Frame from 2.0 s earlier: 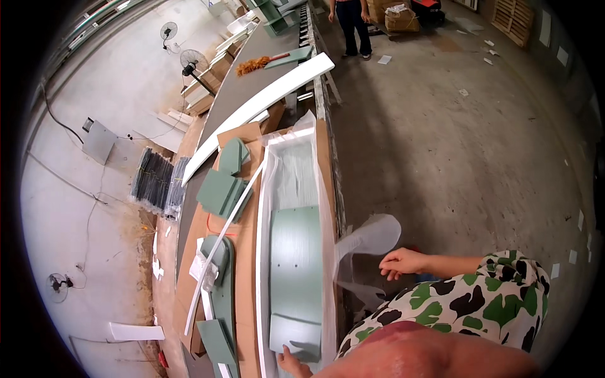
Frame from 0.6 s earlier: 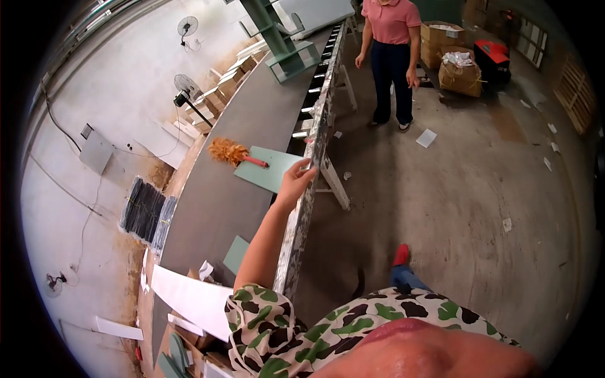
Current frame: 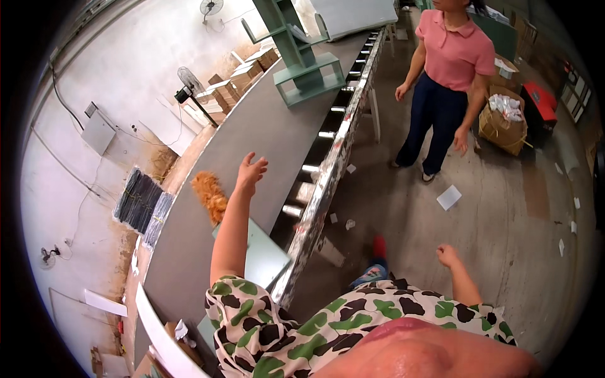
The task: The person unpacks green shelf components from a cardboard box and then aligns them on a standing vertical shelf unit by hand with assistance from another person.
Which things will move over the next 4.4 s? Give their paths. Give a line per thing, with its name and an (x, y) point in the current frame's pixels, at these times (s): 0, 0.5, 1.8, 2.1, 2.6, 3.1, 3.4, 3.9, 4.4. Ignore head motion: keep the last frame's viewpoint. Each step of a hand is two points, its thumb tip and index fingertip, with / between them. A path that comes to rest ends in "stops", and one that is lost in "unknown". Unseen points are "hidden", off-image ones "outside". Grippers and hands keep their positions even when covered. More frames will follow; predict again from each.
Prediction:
green cactus-shaped shelf unit: (294, 47) (294, 47) (285, 37) (286, 34) (282, 23) (284, 15) (283, 13) (287, 20) (287, 20)
left hand: (264, 158)/(255, 153) (269, 76)/(258, 73) (250, 46)/(250, 51) (251, 47)/(251, 51) (253, 47)/(254, 52) (274, 91)/(274, 94) (283, 136)/(281, 138) (293, 155)/(288, 154) (294, 149)/(289, 148)
right hand: (437, 251)/(439, 250) (452, 228)/(454, 232) outside outside outside outside outside outside (229, 6)/(230, 4)

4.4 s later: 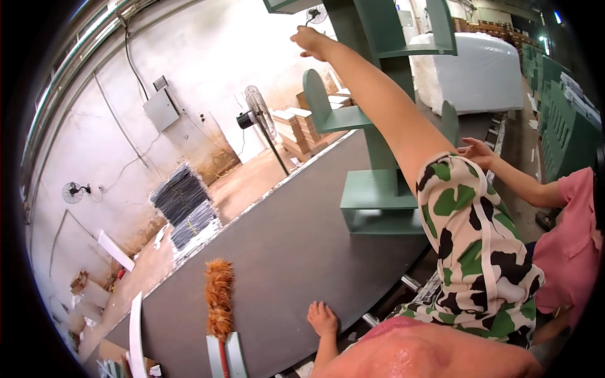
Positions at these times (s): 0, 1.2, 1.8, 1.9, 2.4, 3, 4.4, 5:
right hand: (288, 37)/(294, 31) (453, 71)/(451, 66) (450, 83)/(448, 69) (437, 126)/(431, 110) (410, 309)/(406, 309) (428, 299)/(427, 299) (426, 298)/(427, 309) (426, 301)/(429, 311)

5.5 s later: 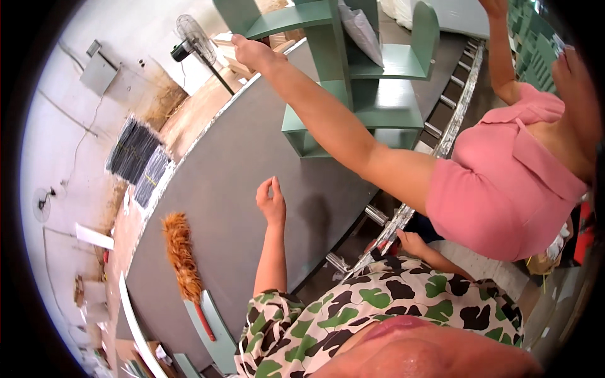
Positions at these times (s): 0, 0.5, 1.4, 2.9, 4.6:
left hand: (275, 181)/(273, 181) (256, 246)/(252, 245) stops

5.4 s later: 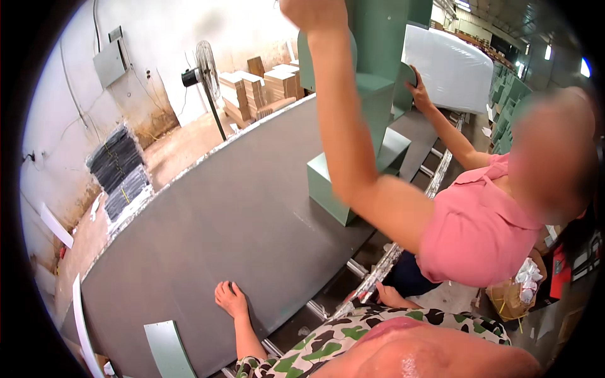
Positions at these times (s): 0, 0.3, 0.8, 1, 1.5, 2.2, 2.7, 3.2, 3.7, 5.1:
right hand: (378, 285)/(379, 297) (376, 292)/(375, 289) (375, 290)/(373, 290) (374, 291)/(375, 290) (375, 288)/(376, 295) (372, 293)/(372, 286) (372, 290)/(370, 288) (371, 287)/(370, 293) (369, 291)/(368, 289) (365, 284)/(367, 292)

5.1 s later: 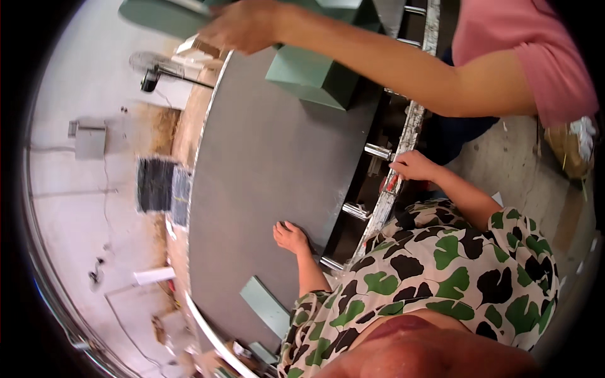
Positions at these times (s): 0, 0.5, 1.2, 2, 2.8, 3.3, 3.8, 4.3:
right hand: (393, 167)/(401, 173) (370, 134)/(367, 133) (399, 160)/(398, 160) (403, 191)/(412, 190) (393, 172)/(393, 165) (373, 197)/(293, 223) outside (334, 222)/(323, 224)

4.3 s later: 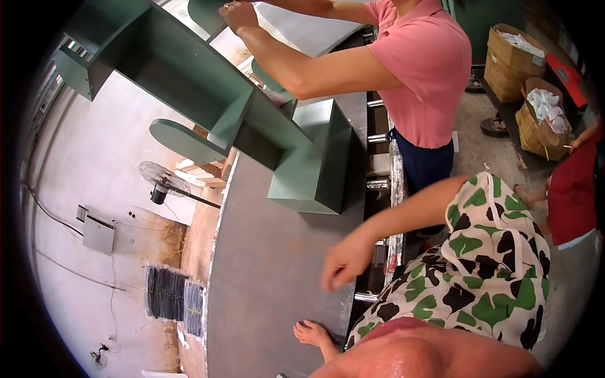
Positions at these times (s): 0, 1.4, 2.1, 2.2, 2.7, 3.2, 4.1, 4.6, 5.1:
right hand: (339, 287)/(332, 293) (399, 262)/(408, 254) stops

